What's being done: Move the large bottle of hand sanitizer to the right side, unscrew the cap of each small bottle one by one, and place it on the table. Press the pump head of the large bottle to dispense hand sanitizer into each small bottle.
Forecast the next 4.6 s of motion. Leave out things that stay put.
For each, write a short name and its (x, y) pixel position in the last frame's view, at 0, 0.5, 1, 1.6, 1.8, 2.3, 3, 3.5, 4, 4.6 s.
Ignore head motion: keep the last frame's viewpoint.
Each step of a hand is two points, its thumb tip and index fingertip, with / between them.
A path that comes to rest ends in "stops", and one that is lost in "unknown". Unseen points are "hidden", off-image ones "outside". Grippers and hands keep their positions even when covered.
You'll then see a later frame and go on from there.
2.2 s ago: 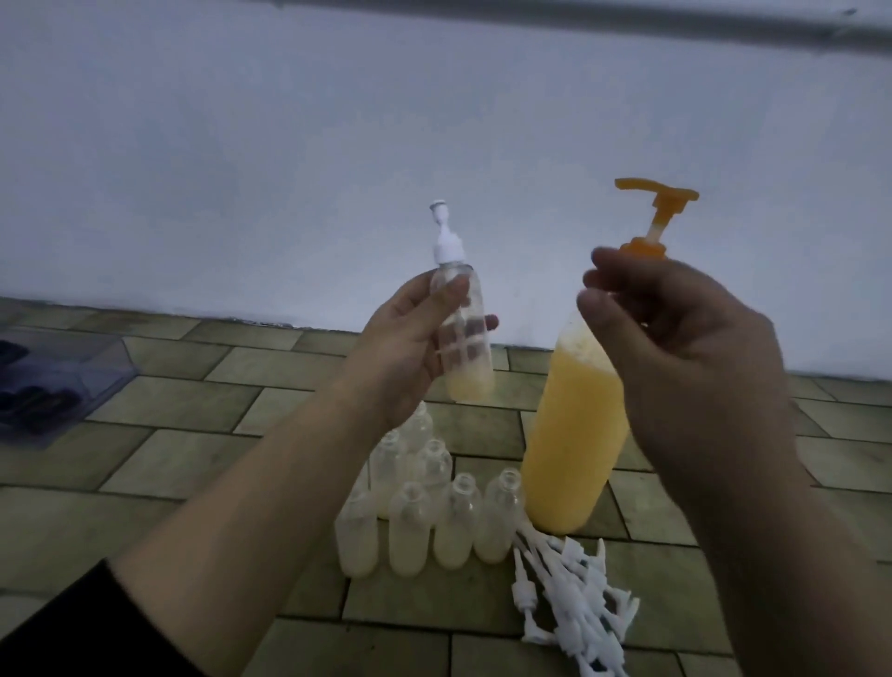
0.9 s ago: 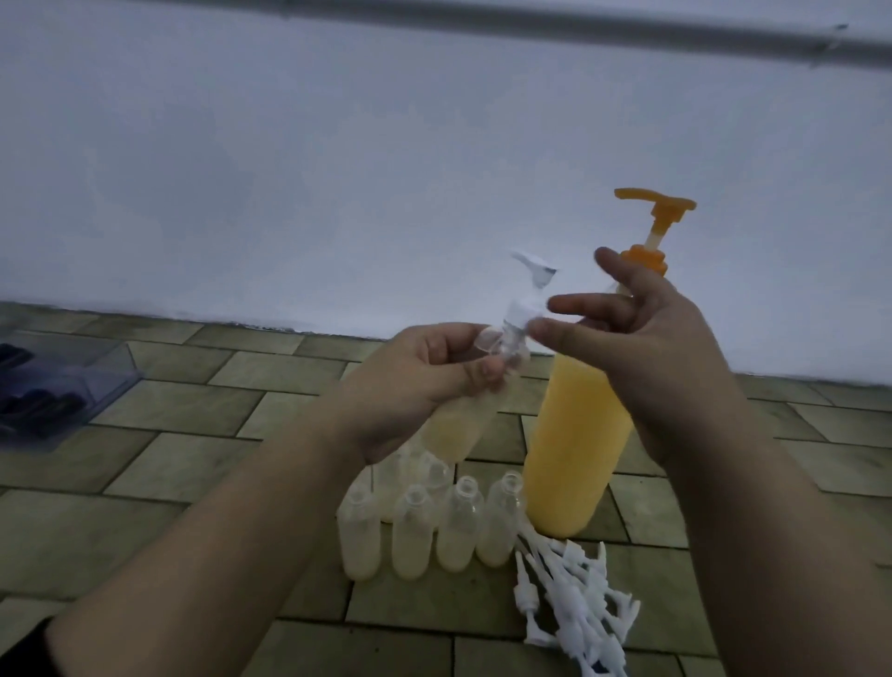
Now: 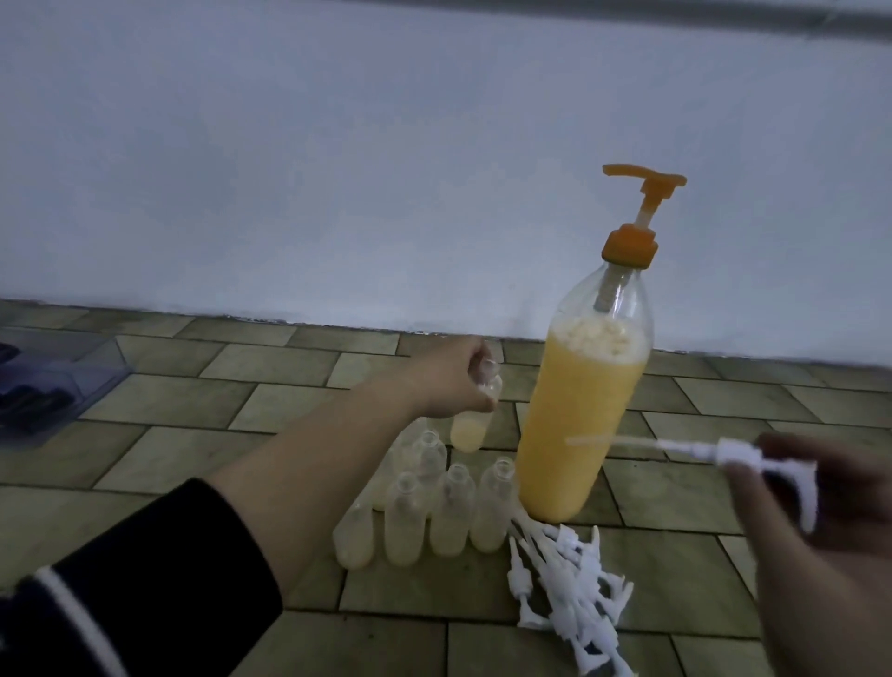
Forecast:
small clear plastic bottle: (475, 410) (473, 444) hidden hidden hidden (464, 435) stops
white pump cap with tube: (734, 455) (589, 589) (589, 585) hidden hidden hidden hidden hidden hidden hidden
small clear plastic bottle: (493, 505) (493, 505) (493, 505) (503, 499) (509, 414) (487, 264) (560, 208) (564, 203) (566, 206) (567, 231)
left hand: (499, 403)/(497, 368) (473, 445)/(487, 411) (556, 457)/(524, 416) (522, 474)/(521, 432) (547, 407)/(532, 354) (493, 218)/(485, 222) (583, 227)/(571, 167) (589, 231)/(577, 160) (592, 232)/(581, 162) (594, 252)/(583, 185)
right hand: (702, 462)/(738, 444) (592, 590)/(590, 590) (619, 578)/(608, 570) (677, 516)/(670, 498) (733, 396)/(744, 338) (630, 169)/(623, 138) (665, 175)/(632, 148) (674, 178)/(635, 154) (674, 171)/(628, 165) (675, 199)/(632, 188)

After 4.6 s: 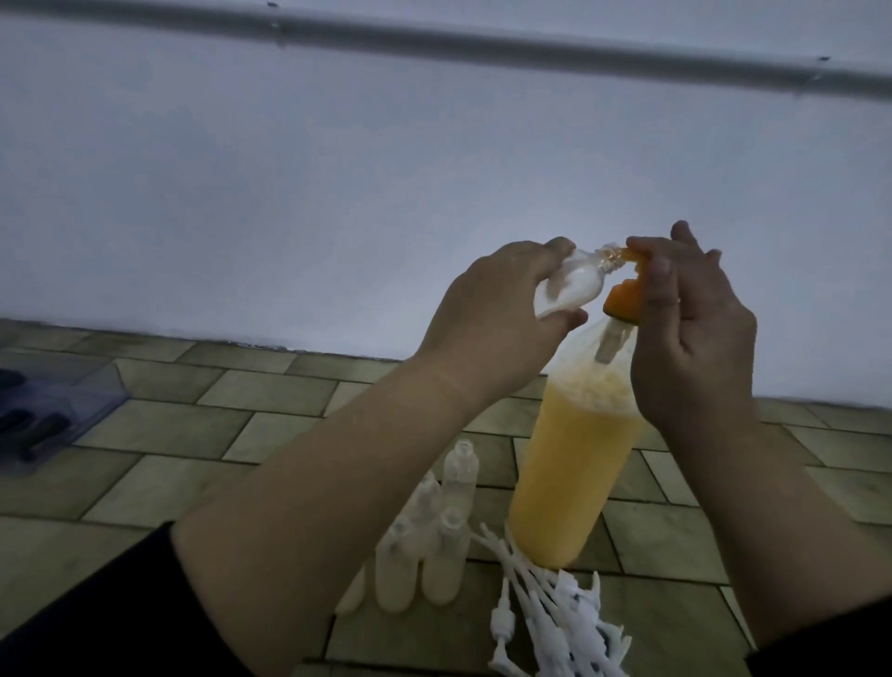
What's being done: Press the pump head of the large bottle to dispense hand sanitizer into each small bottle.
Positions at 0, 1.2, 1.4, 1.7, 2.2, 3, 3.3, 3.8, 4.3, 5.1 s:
small clear plastic bottle: (562, 289) (557, 275) (565, 279) (567, 269) (566, 269) (567, 290) (572, 274) (569, 274) (571, 277) (352, 325)
left hand: (589, 304)/(578, 239) (582, 291)/(569, 234) (591, 298)/(580, 234) (591, 289)/(582, 225) (587, 290)/(579, 229) (590, 308)/(583, 239) (592, 296)/(587, 224) (589, 294)/(582, 222) (590, 296)/(582, 218) (385, 312)/(367, 262)
right hand: (667, 259)/(626, 243) (661, 241)/(621, 237) (653, 261)/(637, 236) (661, 247)/(636, 227) (652, 254)/(637, 223) (653, 279)/(634, 245) (664, 258)/(644, 232) (662, 257)/(639, 234) (664, 262)/(640, 236) (651, 240)/(629, 215)

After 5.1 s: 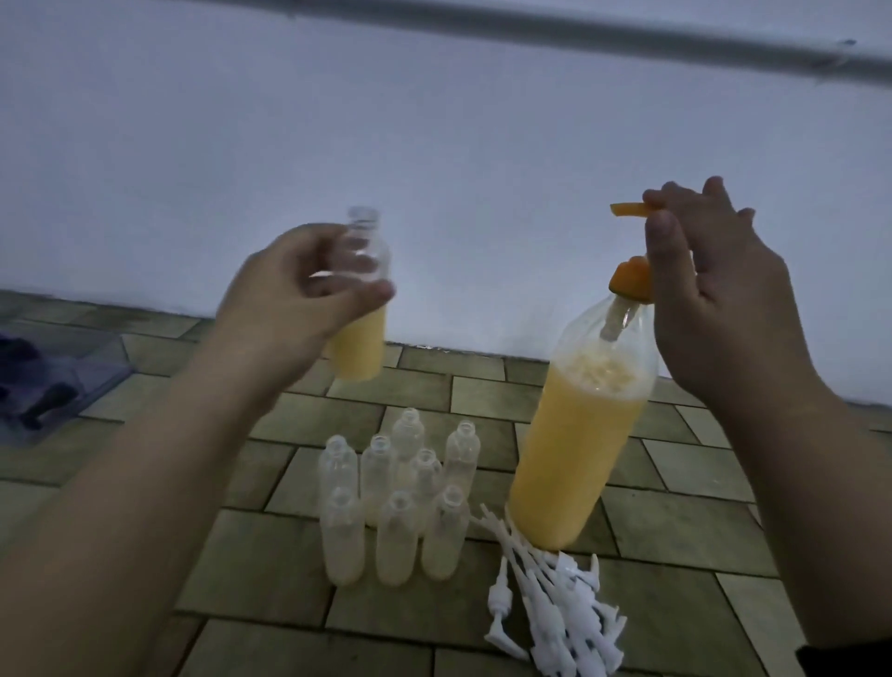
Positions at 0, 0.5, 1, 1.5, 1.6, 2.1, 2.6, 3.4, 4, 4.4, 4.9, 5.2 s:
small clear plastic bottle: (360, 296) (269, 507) stops
small clear plastic bottle: (343, 536) (343, 536) (343, 536) (336, 533) (338, 533) (502, 255) (568, 237) (570, 231) (579, 236) stops
left hand: (393, 285)/(376, 234) (296, 508)/(277, 466) (280, 516)/(250, 466) (368, 554)/(340, 498) (371, 552)/(345, 504) (532, 279)/(511, 218) (579, 257)/(571, 184) (580, 251)/(585, 176) (586, 255)/(593, 187) (585, 254)/(592, 189) (591, 256)/(599, 192) (584, 256)/(595, 184)
right hand: (666, 217)/(644, 193) (653, 222)/(644, 197) (655, 219)/(645, 194) (657, 220)/(642, 194) (656, 216)/(641, 193) (667, 223)/(643, 191) (654, 229)/(634, 201) (650, 220)/(627, 208) (672, 224)/(644, 206) (669, 217)/(641, 197) (661, 237)/(650, 209) (646, 242)/(642, 207)

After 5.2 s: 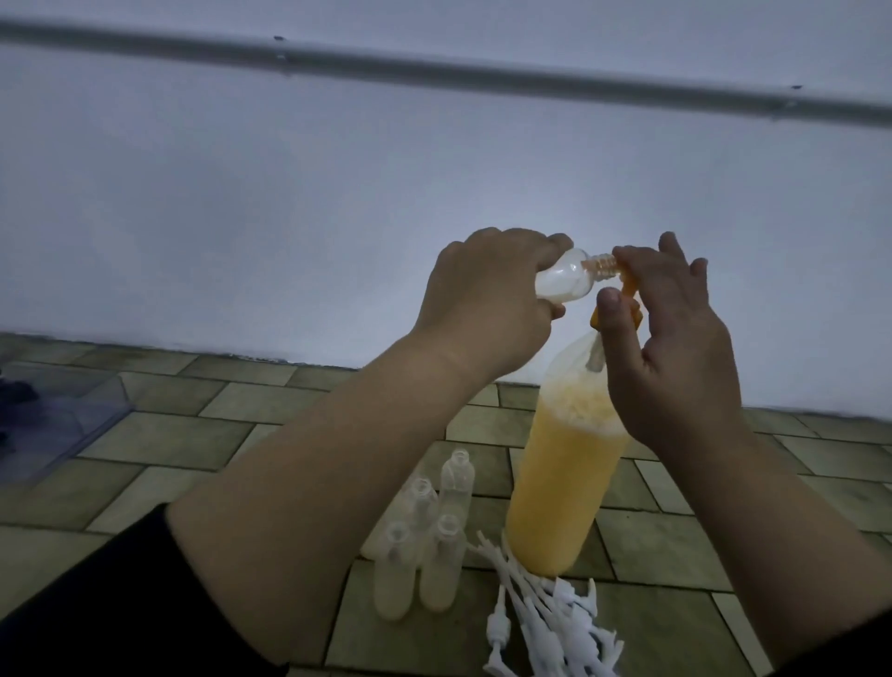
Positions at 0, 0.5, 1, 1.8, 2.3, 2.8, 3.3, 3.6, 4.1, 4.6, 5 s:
small clear plastic bottle: (553, 281) (553, 281) (545, 280) (546, 290) (543, 284) (550, 279) (357, 471) (288, 580) (288, 604) stops
small clear plastic bottle: (394, 571) (394, 571) (394, 571) (394, 571) (394, 571) (394, 571) (394, 571) (394, 571) (394, 571) (392, 568) (388, 499)
left hand: (560, 295)/(566, 230) (562, 297)/(564, 236) (561, 294)/(559, 234) (559, 301)/(562, 252) (558, 297)/(562, 247) (559, 298)/(561, 234) (385, 470)/(368, 427) (324, 573)/(311, 532) (346, 558)/(310, 511) (420, 577)/(381, 516) (425, 519)/(385, 457)
right hand: (611, 284)/(610, 249) (623, 279)/(613, 249) (618, 278)/(606, 246) (624, 281)/(606, 256) (635, 252)/(598, 259) (640, 254)/(606, 253) (652, 253)/(616, 238) (640, 264)/(624, 230) (639, 266)/(626, 236) (636, 257)/(616, 239) (637, 266)/(618, 235)

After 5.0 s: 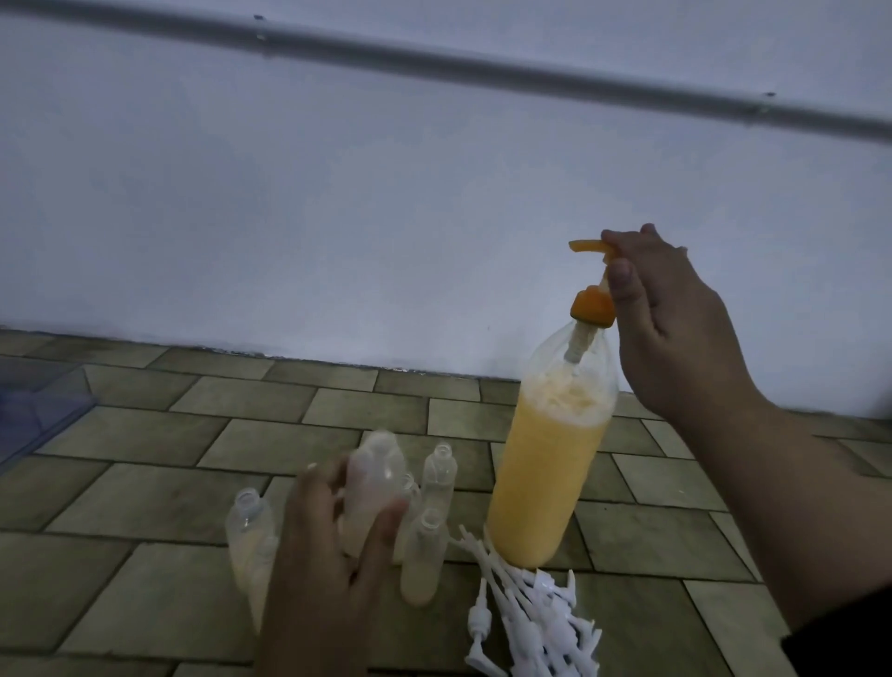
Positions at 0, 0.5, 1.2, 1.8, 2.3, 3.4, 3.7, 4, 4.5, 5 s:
small clear plastic bottle: (372, 493) (520, 289) (527, 276) (540, 287) (540, 291) (557, 272) (549, 290) (559, 289) stops
left hand: (410, 512)/(369, 450) (548, 296)/(523, 251) (544, 287)/(528, 232) (555, 291)/(551, 225) (552, 295)/(554, 236) (562, 278)/(576, 218) (552, 299)/(567, 241) (559, 302)/(576, 238) (556, 302)/(574, 243) (560, 304)/(577, 248)
right hand: (624, 260)/(604, 230) (624, 264)/(605, 233) (632, 263)/(613, 233) (600, 286)/(589, 263) (612, 277)/(588, 262) (651, 260)/(620, 240) (632, 287)/(606, 265) (635, 286)/(618, 263) (638, 288)/(611, 266) (657, 280)/(615, 266)

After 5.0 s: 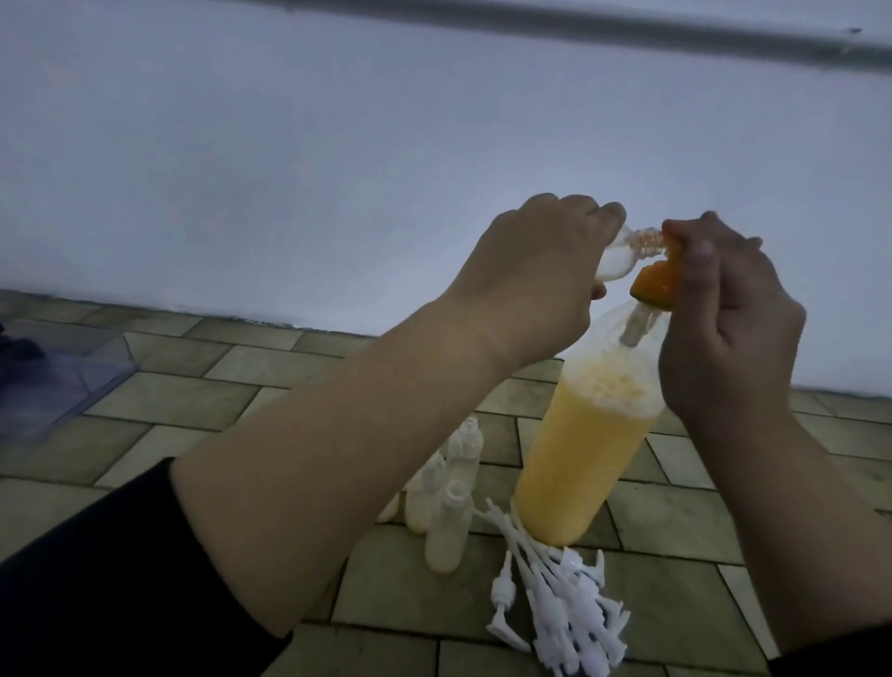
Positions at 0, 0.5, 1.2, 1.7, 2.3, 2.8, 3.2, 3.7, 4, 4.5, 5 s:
small clear plastic bottle: (604, 258) (596, 264) (591, 244) (398, 373) (372, 541) (377, 547) stops
small clear plastic bottle: hidden hidden (323, 486) (323, 486) (323, 486) (323, 486) (333, 481) (331, 270) (475, 214) (561, 227) (599, 207)
left hand: (599, 269)/(621, 207) (597, 275)/(614, 212) (605, 258)/(607, 204) (451, 361)/(439, 313) (407, 517)/(408, 470) (330, 427)/(332, 382) (349, 485)/(353, 439) (381, 273)/(366, 256) (461, 170)/(484, 194) (576, 268)/(563, 215) (595, 240)/(605, 161)
right hand: (716, 240)/(664, 226) (724, 257)/(663, 230) (715, 235)/(666, 212) (705, 218)/(661, 206) (690, 210)/(657, 196) (687, 213)/(659, 192) (686, 214)/(659, 194) (680, 220)/(653, 193) (671, 225)/(650, 195) (669, 226)/(651, 193) (658, 226)/(649, 195)

